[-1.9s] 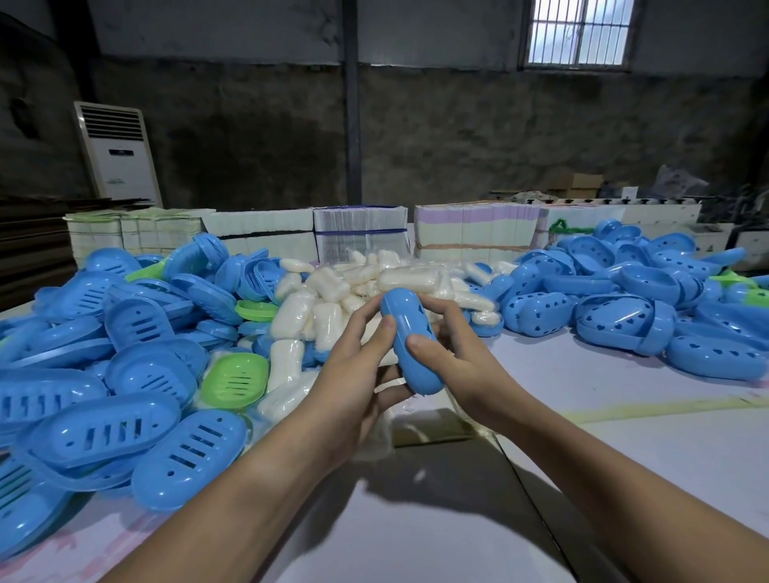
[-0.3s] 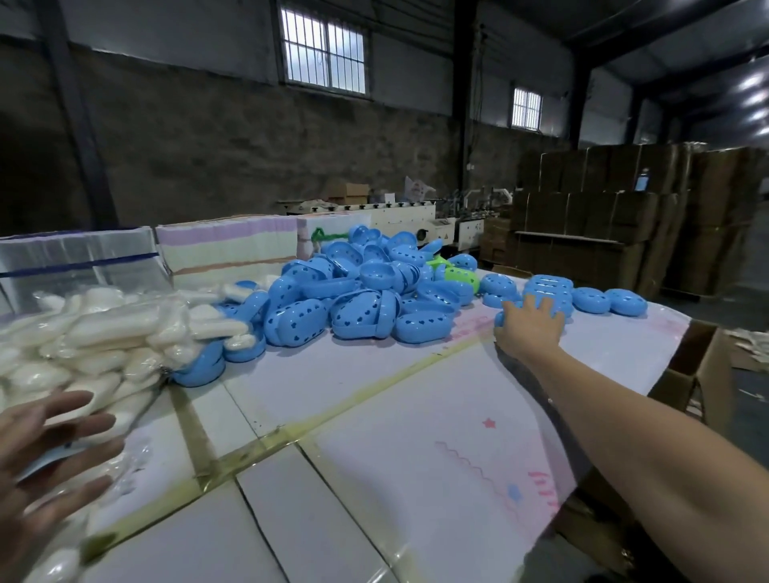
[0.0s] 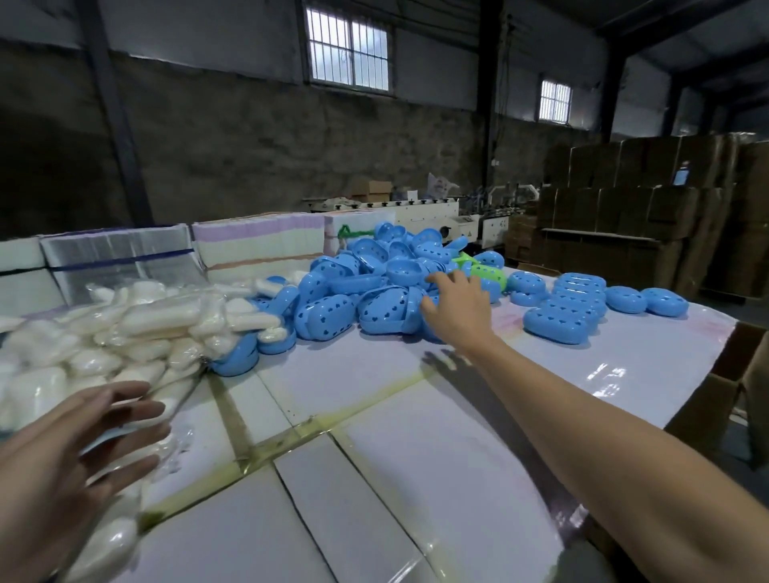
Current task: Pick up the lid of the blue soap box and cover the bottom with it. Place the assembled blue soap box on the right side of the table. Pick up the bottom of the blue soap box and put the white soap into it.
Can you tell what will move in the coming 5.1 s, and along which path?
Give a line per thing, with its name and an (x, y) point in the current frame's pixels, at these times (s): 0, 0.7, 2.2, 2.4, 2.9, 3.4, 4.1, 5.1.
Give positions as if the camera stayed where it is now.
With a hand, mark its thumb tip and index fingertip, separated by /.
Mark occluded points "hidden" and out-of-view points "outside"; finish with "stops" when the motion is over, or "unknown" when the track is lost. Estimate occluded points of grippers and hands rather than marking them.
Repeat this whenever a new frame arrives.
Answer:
blue slotted soap box bottom: hidden hidden (14, 410) outside outside (31, 444) (78, 453) (54, 438)
wrapped white soap bar: (162, 315) (162, 315) (162, 315) (162, 315) (144, 316) (136, 357) (80, 419) (49, 421)
left hand: (109, 390)/(152, 384) (65, 417)/(59, 394) outside/(8, 386) outside outside/(36, 377) outside/(45, 400) (19, 391)/(40, 356) (1, 371)/(86, 364)
right hand: (427, 295)/(431, 279) (90, 447)/(89, 447) (109, 421)/(92, 406) (123, 412)/(103, 397) (146, 339)/(151, 290) (132, 343)/(130, 313) (75, 428)/(47, 383) (40, 454)/(23, 411)

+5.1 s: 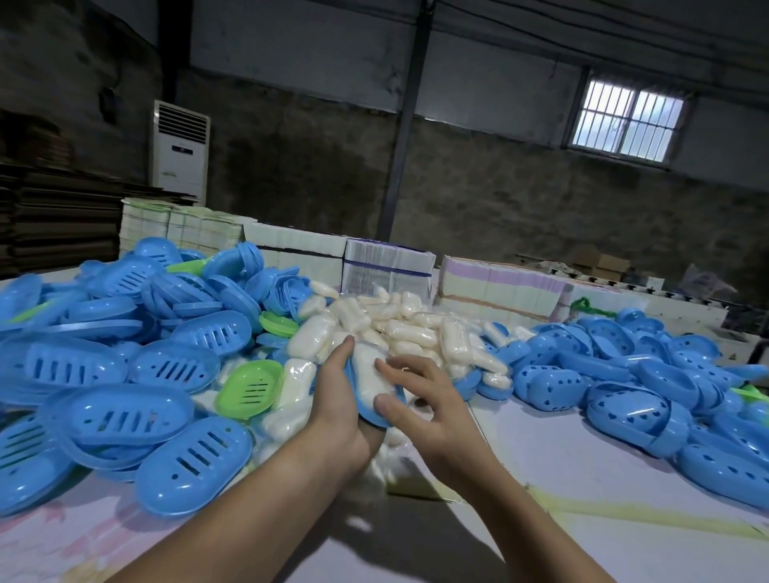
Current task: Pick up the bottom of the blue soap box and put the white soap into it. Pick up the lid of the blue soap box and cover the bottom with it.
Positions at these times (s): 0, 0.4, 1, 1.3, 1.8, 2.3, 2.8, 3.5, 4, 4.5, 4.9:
blue slotted soap box bottom: (367, 391) (383, 387) (402, 398) (399, 392) (371, 379) (377, 389) (382, 390) (377, 380) (378, 391) (376, 388) (379, 383)
wrapped white soap bar: (373, 379) (384, 380) (404, 392) (401, 386) (378, 375) (384, 398) (391, 404) hidden hidden hidden hidden
blue perforated soap box lid: (550, 387) (550, 387) (550, 387) (569, 382) (405, 349) (400, 372) (407, 375) (400, 380) (395, 390) (394, 387) (396, 381)
left hand: (362, 333)/(397, 348) (361, 338)/(407, 356) (365, 345)/(417, 363) (378, 349)/(416, 355) (364, 338)/(403, 347) (378, 350)/(401, 354) (390, 347)/(410, 345) (384, 346)/(399, 339) (381, 345)/(388, 331) (377, 341)/(390, 327) (383, 342)/(391, 321)
right hand: (375, 402)/(369, 366) (400, 392)/(393, 363) (525, 399)/(543, 378) (570, 390)/(583, 386) (403, 400)/(402, 359) (398, 386)/(402, 336) (395, 389)/(411, 333) (386, 392)/(411, 334) (389, 390)/(406, 349) (386, 387)/(408, 343) (389, 382)/(410, 343)

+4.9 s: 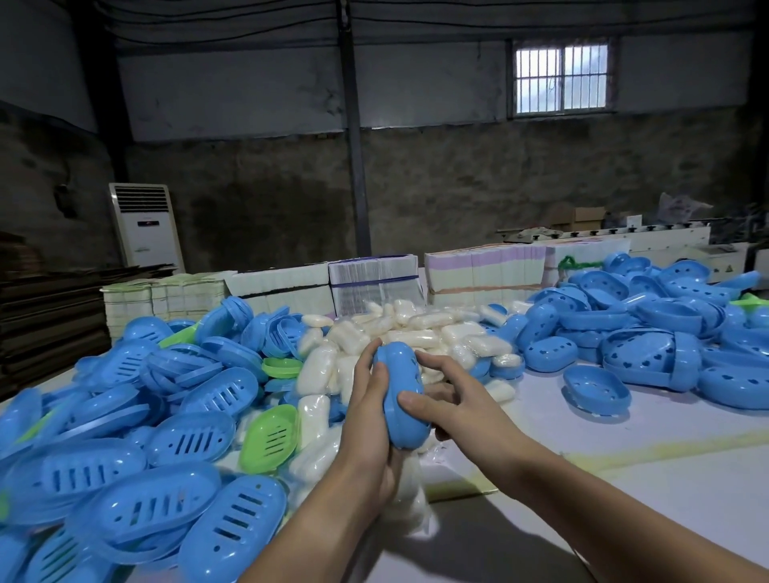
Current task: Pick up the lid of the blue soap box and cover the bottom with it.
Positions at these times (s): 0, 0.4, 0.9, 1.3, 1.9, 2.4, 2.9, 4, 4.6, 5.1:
left hand: (382, 357)/(385, 334) (383, 350)/(381, 326) (375, 351)/(375, 326) (373, 348)/(375, 320) (377, 354)/(379, 327) (382, 359)/(386, 335) (371, 355)/(377, 333) (382, 355)/(387, 332) (385, 356)/(391, 333) (389, 358)/(399, 334)

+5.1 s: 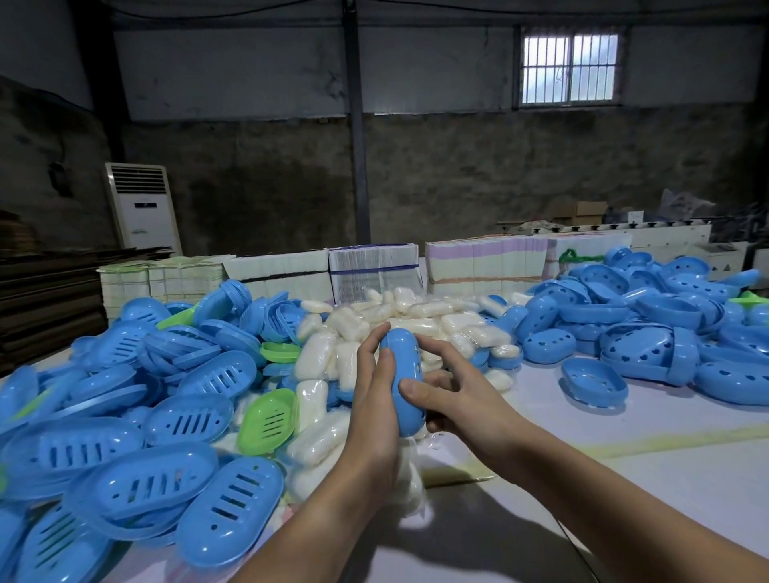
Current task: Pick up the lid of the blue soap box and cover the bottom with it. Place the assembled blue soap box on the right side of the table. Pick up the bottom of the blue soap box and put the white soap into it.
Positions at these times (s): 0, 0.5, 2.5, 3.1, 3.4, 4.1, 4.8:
blue slotted soap box bottom: (392, 383) (393, 384) outside hidden hidden hidden hidden
blue perforated soap box lid: (405, 379) (406, 380) outside hidden hidden hidden hidden
blue slotted soap box bottom: (219, 377) (219, 377) (219, 377) (219, 377) (254, 364) (349, 329) (357, 361)

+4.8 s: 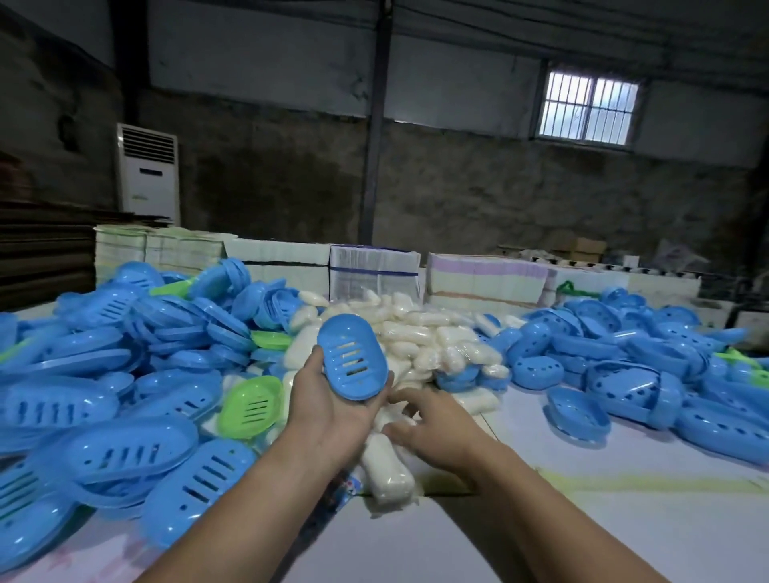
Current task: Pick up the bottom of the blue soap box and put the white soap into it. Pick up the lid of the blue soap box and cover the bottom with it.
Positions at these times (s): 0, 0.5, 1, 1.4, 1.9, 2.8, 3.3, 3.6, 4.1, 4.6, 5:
blue slotted soap box bottom: (352, 357) (362, 362) (382, 369) (391, 373) (419, 375) (422, 396) (408, 387) (394, 391) (429, 389) (441, 388) (445, 385)
wrapped white soap bar: (394, 420) (434, 358) (399, 363) (395, 364) (416, 370) (416, 389) (399, 372) (384, 373) (418, 364) hidden hidden
blue perforated soap box lid: (578, 415) (578, 415) (578, 415) (578, 415) (578, 415) (457, 374) (431, 430) (426, 412) (444, 388) (447, 386) (450, 382)
left hand: (330, 351)/(360, 337) (339, 331)/(357, 326) (370, 348)/(363, 320) (379, 354)/(378, 330) (393, 351)/(418, 348) (402, 370)/(402, 350) (398, 365)/(415, 357) (385, 371)/(421, 366) (423, 371)/(410, 333) (440, 378)/(429, 336) (424, 369)/(427, 333)
right hand: (383, 428)/(384, 399) (448, 364)/(448, 356) (403, 377)/(404, 365) (407, 363)/(392, 357) (470, 339)/(464, 330) (478, 359)/(471, 333) (423, 389)/(425, 363) (411, 409)/(413, 362) (430, 375)/(444, 340) (439, 370)/(440, 339) (435, 372)/(442, 327)

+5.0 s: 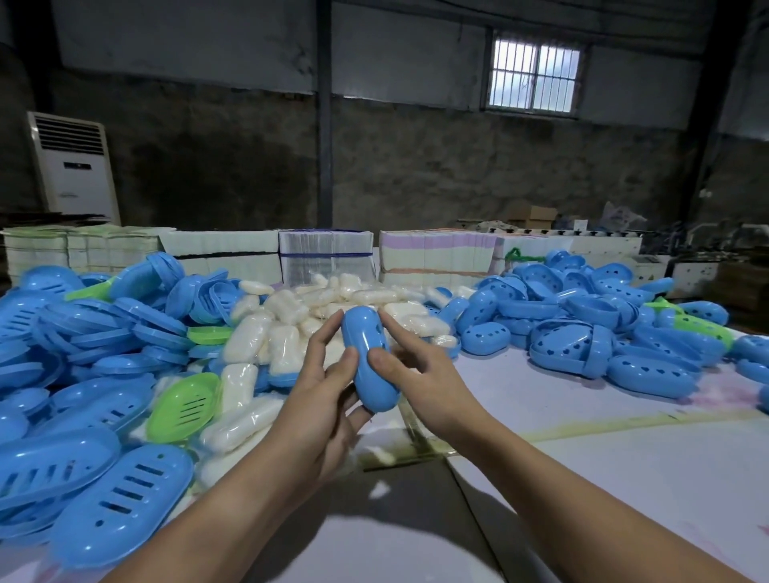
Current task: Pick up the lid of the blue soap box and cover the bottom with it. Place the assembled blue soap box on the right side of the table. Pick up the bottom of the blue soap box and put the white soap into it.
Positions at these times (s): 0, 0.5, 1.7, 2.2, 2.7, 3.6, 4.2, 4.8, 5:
blue slotted soap box bottom: (356, 361) (367, 349) outside outside outside hidden hidden hidden hidden
blue perforated soap box lid: (371, 357) (380, 347) outside outside outside hidden hidden hidden hidden
blue slotted soap box bottom: (102, 411) (102, 411) hidden hidden hidden hidden (125, 383) (247, 311) (259, 350)
right hand: (368, 348)/(375, 302) (379, 345)/(380, 300) (762, 425)/outside outside (538, 297)/(532, 287) (311, 406)/(318, 405) (312, 408)/(302, 398) (356, 358)/(353, 347) (382, 367)/(378, 349)

